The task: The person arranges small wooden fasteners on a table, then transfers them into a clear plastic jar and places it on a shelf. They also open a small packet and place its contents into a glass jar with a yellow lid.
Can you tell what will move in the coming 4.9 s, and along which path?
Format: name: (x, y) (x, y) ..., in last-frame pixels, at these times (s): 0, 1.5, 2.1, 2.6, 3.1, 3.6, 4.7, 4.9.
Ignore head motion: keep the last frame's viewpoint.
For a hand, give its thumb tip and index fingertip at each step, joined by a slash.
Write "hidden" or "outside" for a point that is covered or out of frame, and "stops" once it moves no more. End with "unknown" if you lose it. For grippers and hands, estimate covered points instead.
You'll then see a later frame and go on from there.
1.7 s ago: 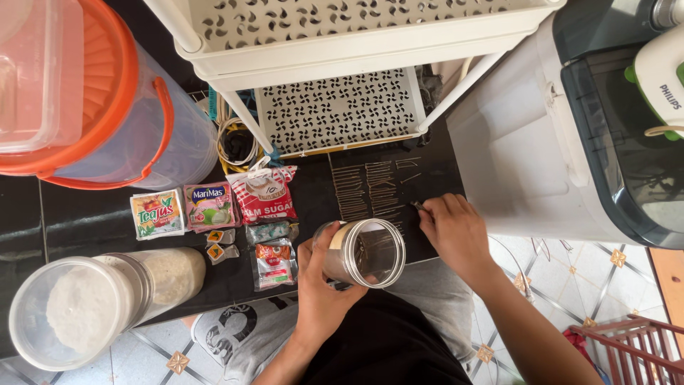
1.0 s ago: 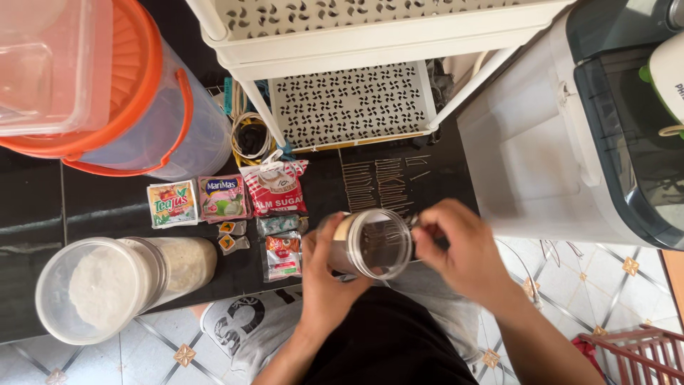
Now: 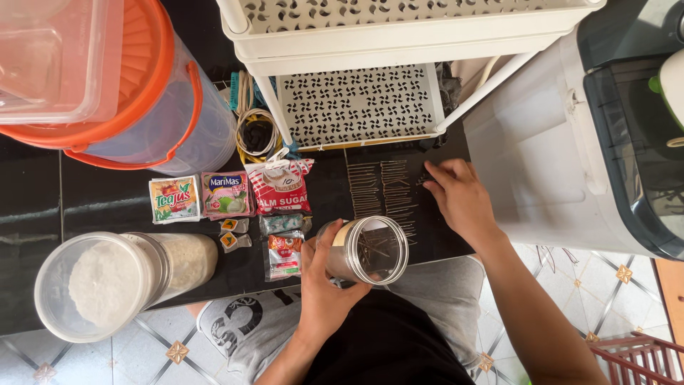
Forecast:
small bunch of thin brown nails: (424, 178) (397, 219) hidden hidden hidden hidden hidden hidden
small bunch of thin brown nails: hidden hidden (407, 239) (407, 239) (407, 239) (407, 239) (422, 228) (421, 231)
left hand: (373, 279)/(338, 222) (372, 281)/(341, 219) (369, 274)/(329, 214) (372, 278)/(334, 220) (369, 288)/(333, 229) (356, 285)/(310, 229) (377, 274)/(338, 218) (376, 273)/(336, 218)
right hand: (426, 185)/(425, 165) (403, 229)/(402, 214) (427, 207)/(430, 206) (417, 365)/(398, 366) unknown

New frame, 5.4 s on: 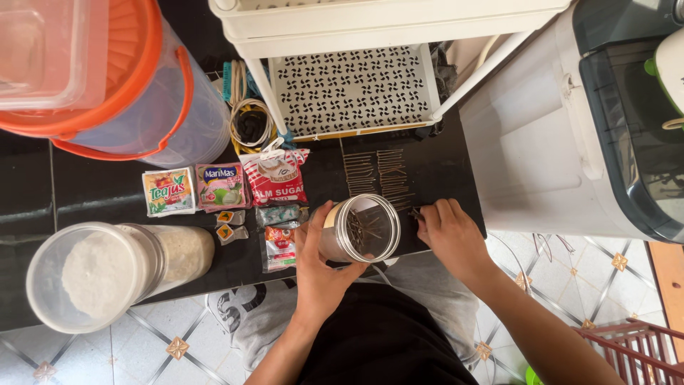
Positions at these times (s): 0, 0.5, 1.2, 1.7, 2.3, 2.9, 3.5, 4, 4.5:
small bunch of thin brown nails: (399, 198) (399, 198) (399, 198) (399, 198) (398, 203) (403, 208) (405, 203) (377, 225) hidden
left hand: (370, 260)/(329, 205) (370, 260)/(327, 204) (370, 265)/(328, 209) (363, 264)/(321, 208) (359, 264)/(314, 209) (360, 264)/(319, 208) (363, 263)/(321, 207) (374, 265)/(337, 207) (366, 262)/(323, 206)
right hand: (422, 223)/(429, 217) (424, 216)/(432, 207) (410, 209)/(413, 193) (424, 210)/(430, 206) (399, 218)/(400, 202) (409, 215)/(415, 209) (410, 211)/(417, 204) (389, 231)/(396, 221) (414, 203)/(422, 176)

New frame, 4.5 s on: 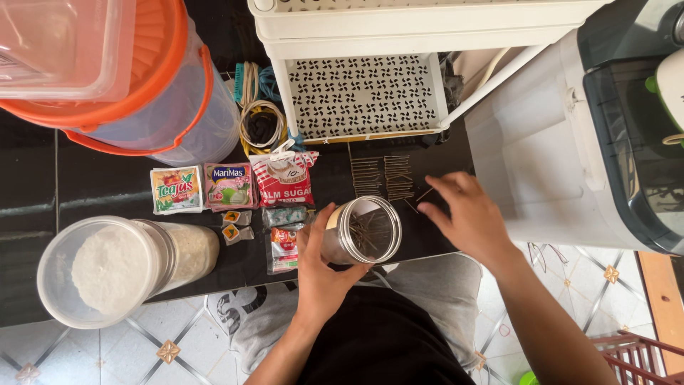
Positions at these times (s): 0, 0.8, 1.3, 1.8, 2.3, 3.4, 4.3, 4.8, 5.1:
small bunch of thin brown nails: (419, 199) (412, 207) (378, 228) hidden hidden hidden hidden hidden hidden
small bunch of thin brown nails: (400, 190) (400, 190) (400, 190) (397, 189) (398, 198) (405, 203) (365, 223) hidden hidden
left hand: (371, 261)/(330, 204) (369, 260)/(329, 204) (374, 265)/(339, 207) (361, 262)/(313, 204) (359, 261)/(312, 203) (361, 259)/(313, 202) (371, 264)/(332, 203) (365, 261)/(321, 201) (362, 261)/(319, 202)
right hand: (420, 203)/(429, 177) (419, 214)/(427, 211) (386, 237)/(394, 225) (402, 204)/(403, 181) (406, 204)/(411, 195) (415, 210)/(418, 203) (374, 235)/(376, 218) (399, 188)/(404, 150) (394, 185)/(395, 156)

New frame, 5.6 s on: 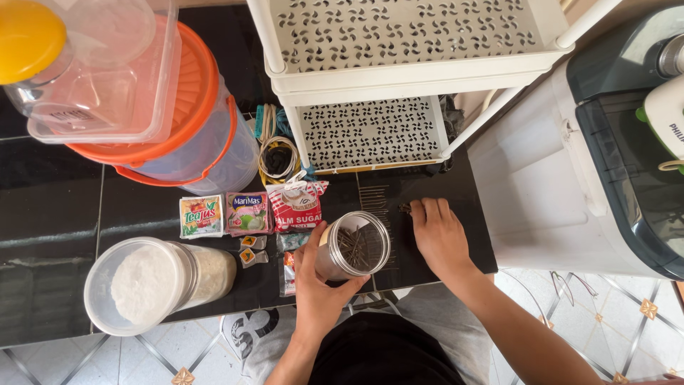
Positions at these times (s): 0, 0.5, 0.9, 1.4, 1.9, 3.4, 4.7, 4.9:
bunch of thin brown nails: (407, 209) (413, 209) (430, 199) (370, 252) hidden hidden hidden hidden
left hand: (366, 279)/(321, 224) (369, 279)/(324, 224) (375, 280)/(332, 224) (379, 286)/(341, 228) (364, 285)/(316, 232) stops
right hand: (418, 218)/(416, 201) (422, 220)/(422, 206) (434, 209)/(439, 199) (377, 259)/(377, 241) (394, 253)/(393, 237) (386, 277)/(382, 261) (393, 269)/(396, 262) (397, 260)/(405, 252)

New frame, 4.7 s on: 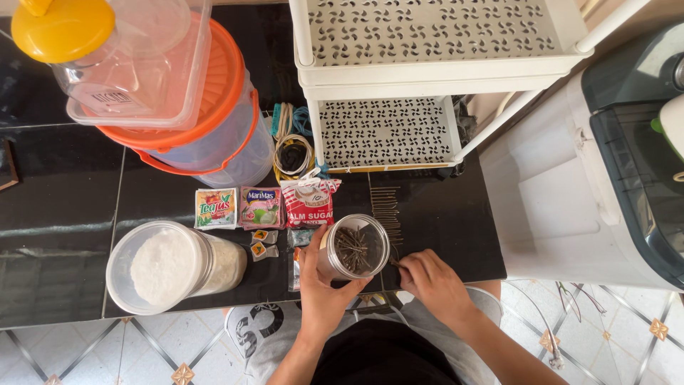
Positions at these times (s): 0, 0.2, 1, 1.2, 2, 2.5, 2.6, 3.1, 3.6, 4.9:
small bunch of thin brown nails: (394, 260) (406, 249) hidden hidden hidden hidden hidden hidden hidden hidden
small bunch of thin brown nails: (392, 233) (392, 233) (392, 233) (392, 233) (402, 253) (373, 251) hidden hidden hidden hidden
small bunch of thin brown nails: (389, 221) (389, 221) (389, 221) (389, 221) (389, 221) (389, 221) (389, 221) (391, 229) (393, 243) hidden
left hand: (370, 278)/(324, 224) (372, 279)/(326, 225) (374, 282)/(324, 229) (372, 279)/(324, 227) (370, 280)/(323, 228) (382, 290)/(343, 233) (379, 290)/(335, 232) (373, 289)/(326, 229) (367, 282)/(319, 228) (364, 282)/(319, 230)
right hand: (402, 270)/(405, 263) (407, 260)/(415, 252) (401, 260)/(407, 247) (397, 272)/(403, 257) (403, 264)/(411, 260) (382, 262)/(389, 247) (392, 253)/(395, 236) (394, 249)/(391, 233) (394, 251)/(398, 245) (396, 226)/(395, 213)

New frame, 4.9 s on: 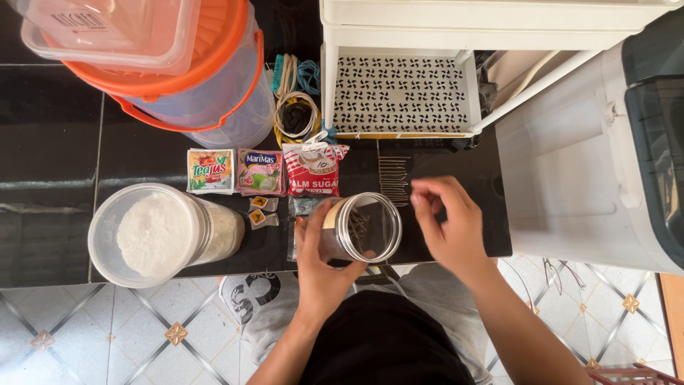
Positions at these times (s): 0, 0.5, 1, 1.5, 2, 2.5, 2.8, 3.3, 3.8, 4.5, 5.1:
small bunch of thin brown nails: (397, 197) (395, 198) (406, 211) (417, 204) (389, 225) hidden hidden hidden hidden hidden hidden
thin brown nail: hidden hidden hidden hidden hidden (413, 212) (409, 227) (423, 226) hidden hidden hidden
bunch of thin brown nails: (394, 171) (394, 171) (394, 171) (394, 171) (394, 171) (394, 171) (394, 171) (394, 171) (394, 171) (395, 184) (423, 189)
left hand: (370, 257)/(326, 202) (359, 254)/(311, 202) (370, 256)/(327, 201) (381, 260)/(340, 203) (385, 263)/(350, 204) (375, 253)/(330, 198) (375, 249)/(331, 195) (377, 258)/(337, 200) (372, 260)/(329, 202) (377, 254)/(334, 197) (380, 251)/(343, 193)
right hand: (409, 201)/(410, 187) (395, 216)/(395, 202) (410, 214)/(413, 210) (418, 208)/(423, 202) (397, 233)/(401, 223) (415, 221)/(421, 205) (415, 234)/(423, 234) (424, 236)/(434, 230) (398, 198)/(407, 164) (399, 191)/(404, 183) (427, 200)/(432, 193)

